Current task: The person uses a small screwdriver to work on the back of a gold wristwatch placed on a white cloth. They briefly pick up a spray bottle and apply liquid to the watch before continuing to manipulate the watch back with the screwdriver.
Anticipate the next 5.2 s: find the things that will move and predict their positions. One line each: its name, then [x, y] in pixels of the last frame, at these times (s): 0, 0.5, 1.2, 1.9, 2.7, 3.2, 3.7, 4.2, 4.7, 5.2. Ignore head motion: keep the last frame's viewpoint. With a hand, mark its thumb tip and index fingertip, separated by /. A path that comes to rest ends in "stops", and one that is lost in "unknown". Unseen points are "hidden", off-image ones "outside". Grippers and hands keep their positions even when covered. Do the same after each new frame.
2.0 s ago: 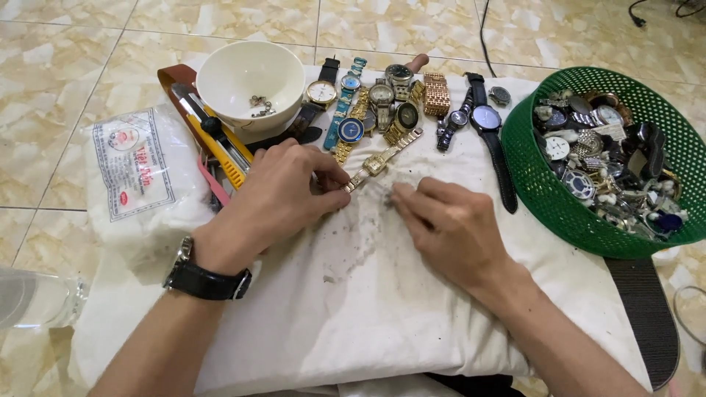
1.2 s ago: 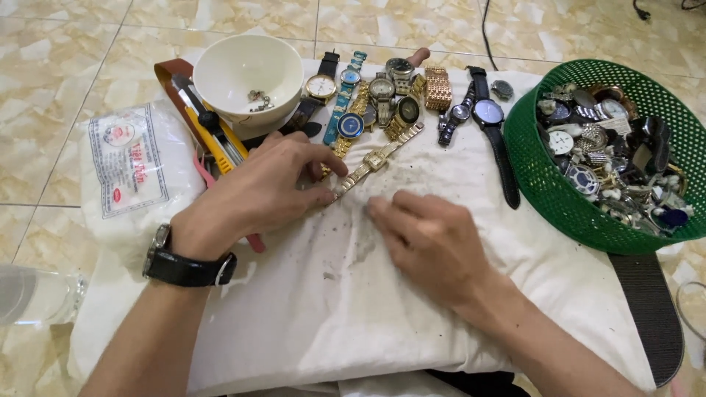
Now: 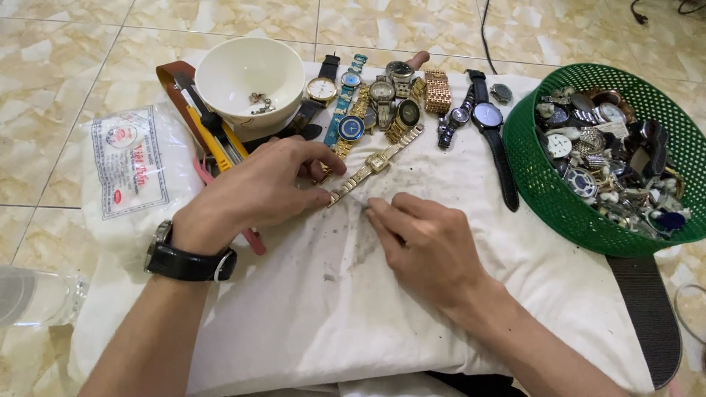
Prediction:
gold wristwatch with rectangular case and slim link band: [377, 163] [380, 162] [386, 156] [391, 154] [393, 153] [393, 153] [393, 151] [395, 151] [396, 150] [391, 154]
small metal screwdriver: [368, 207] [377, 198] [385, 194] [403, 184] [415, 175] [402, 185] [396, 187] [388, 188] stops
left hand: [324, 200]/[334, 177] [324, 200]/[337, 177] [327, 192]/[342, 175] [382, 135]/[382, 147] [361, 176]/[347, 167] [335, 170]/[361, 165] [333, 183]/[376, 163] [331, 186]/[378, 161] [338, 183]/[380, 158] [387, 143]/[400, 141]
right hand: [374, 213]/[364, 205] [382, 208]/[374, 200] [389, 203]/[382, 193] [403, 182]/[401, 194] [416, 172]/[414, 176] [404, 183]/[402, 193] [399, 194]/[393, 189] [394, 196]/[385, 190] [391, 200]/[382, 194] [389, 193]/[392, 209]

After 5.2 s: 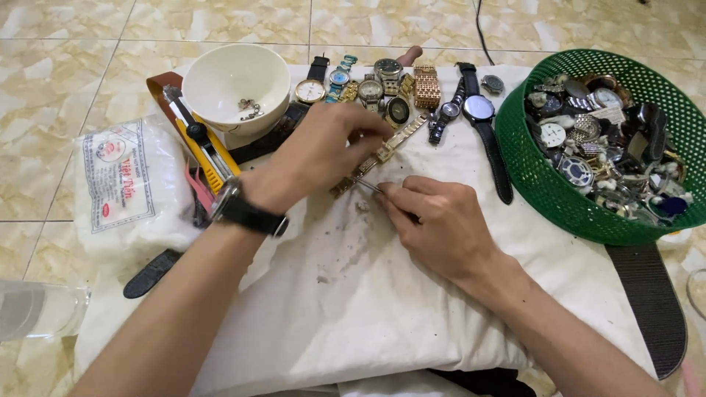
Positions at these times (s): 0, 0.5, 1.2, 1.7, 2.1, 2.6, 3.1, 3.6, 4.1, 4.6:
small metal screwdriver: [378, 190] [380, 190] [384, 189] [383, 197] [389, 187] [388, 188] [379, 199] [387, 194] [391, 190] [395, 188]
right hand: [381, 192]/[386, 208] [384, 190]/[389, 213] [383, 187]/[393, 210] [379, 194]/[390, 218] [388, 183]/[397, 208] [387, 186]/[395, 208] [375, 196]/[388, 220] [383, 192]/[396, 212] [393, 186]/[403, 209] [394, 182]/[405, 209]

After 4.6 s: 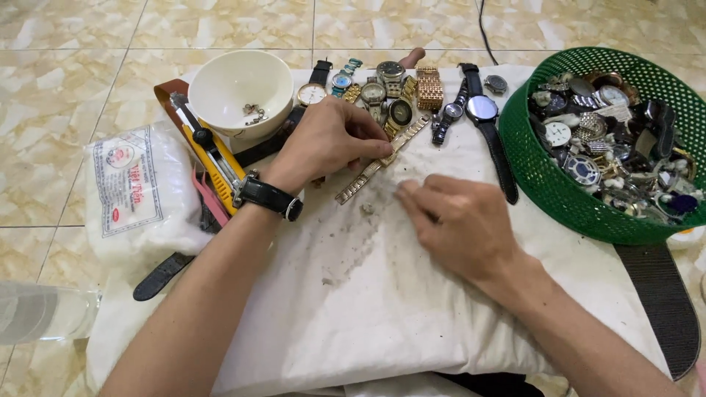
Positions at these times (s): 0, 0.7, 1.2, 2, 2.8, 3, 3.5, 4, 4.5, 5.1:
small metal screwdriver: [398, 191] [401, 190] [401, 193] [400, 184] [395, 182] [394, 184] [390, 193] [391, 191] [431, 173] [418, 182]
left hand: [382, 153]/[382, 145] [383, 155]/[382, 145] [383, 156]/[382, 145] [383, 154]/[382, 146] [383, 156]/[381, 148] [384, 157]/[381, 150] [383, 155]/[382, 148] [384, 153]/[381, 146] [384, 179]/[384, 148] [373, 170]/[379, 147]
right hand: [397, 185]/[408, 211] [402, 184]/[410, 207] [401, 188]/[405, 207] [400, 179]/[409, 205] [393, 180]/[404, 205] [392, 179]/[401, 204] [390, 188]/[399, 210] [391, 186]/[398, 204] [434, 173]/[423, 175] [417, 185]/[412, 188]

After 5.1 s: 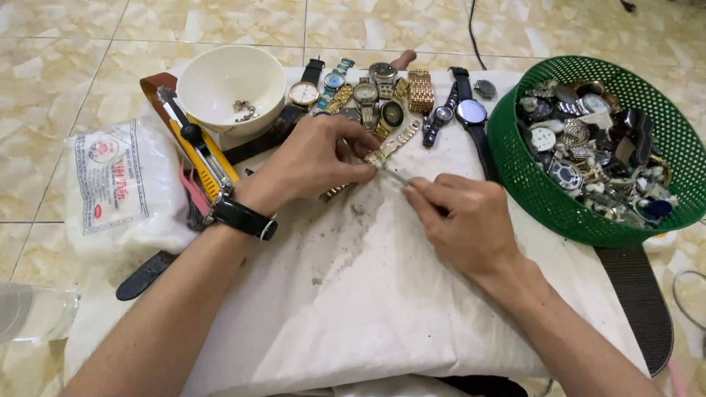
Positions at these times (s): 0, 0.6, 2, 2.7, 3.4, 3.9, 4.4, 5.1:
small metal screwdriver: [410, 184] [409, 181] [417, 176] [414, 177] [406, 182] [404, 184] [410, 170] [401, 173]
left hand: [366, 171]/[372, 149] [366, 163]/[373, 153] [383, 165]/[385, 155] [360, 177]/[379, 153] [368, 175]/[367, 141] stops
right hand: [409, 187]/[404, 190] [411, 181]/[402, 179] [419, 178]/[412, 173] [417, 175]/[408, 178] [405, 181]/[405, 198] [405, 183]/[405, 201] [412, 166]/[405, 180] [402, 170]/[399, 184]

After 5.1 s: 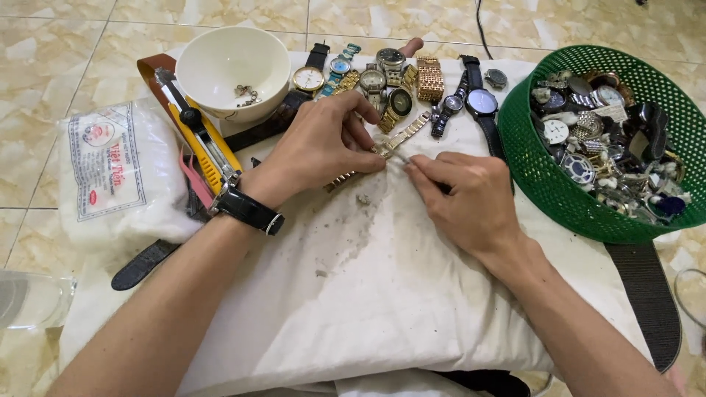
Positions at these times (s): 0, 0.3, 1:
left hand: [381, 166]/[375, 128] [383, 167]/[370, 123] [375, 167]/[364, 112]
right hand: [412, 161]/[409, 176] [411, 156]/[409, 175] [414, 165]/[408, 158]

